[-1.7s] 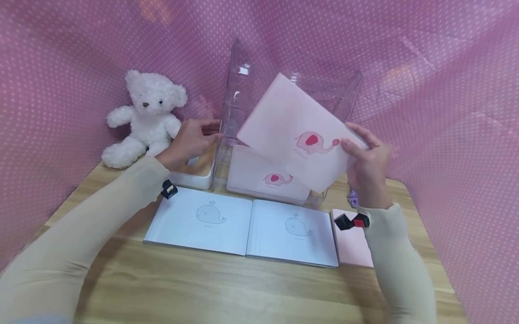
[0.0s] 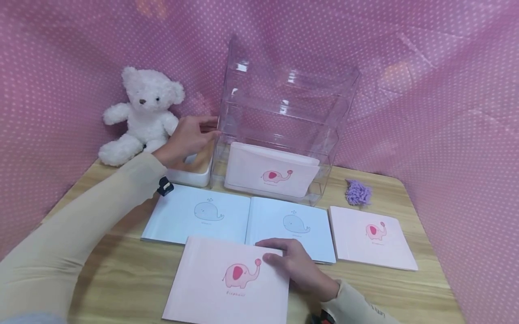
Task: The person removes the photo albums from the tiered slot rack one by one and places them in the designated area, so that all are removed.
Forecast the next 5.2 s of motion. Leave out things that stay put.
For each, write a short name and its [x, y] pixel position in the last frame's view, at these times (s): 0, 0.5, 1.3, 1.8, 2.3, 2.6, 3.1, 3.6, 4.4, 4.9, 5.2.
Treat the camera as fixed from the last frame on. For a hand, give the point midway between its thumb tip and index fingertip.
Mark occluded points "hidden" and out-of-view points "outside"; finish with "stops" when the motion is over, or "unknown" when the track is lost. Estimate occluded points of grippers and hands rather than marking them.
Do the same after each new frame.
right hand: [255, 250] [250, 261] [251, 254] [251, 257] [254, 251] [268, 216] [304, 153] [299, 151] [288, 163] stops

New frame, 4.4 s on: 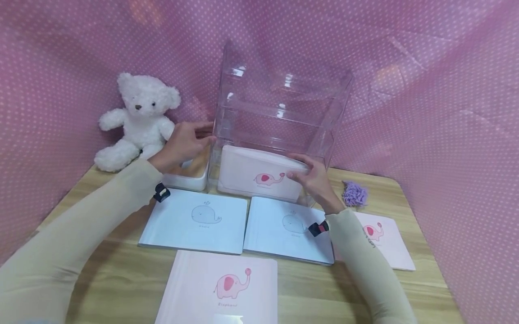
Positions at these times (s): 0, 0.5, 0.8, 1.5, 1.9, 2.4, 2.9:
pink elephant photo album: [262, 173] [260, 173] [260, 172] [260, 171] [267, 164] [292, 164] [315, 204]
right hand: [284, 165] [281, 164] [281, 162] [281, 163] [292, 156] [323, 158] [347, 192]

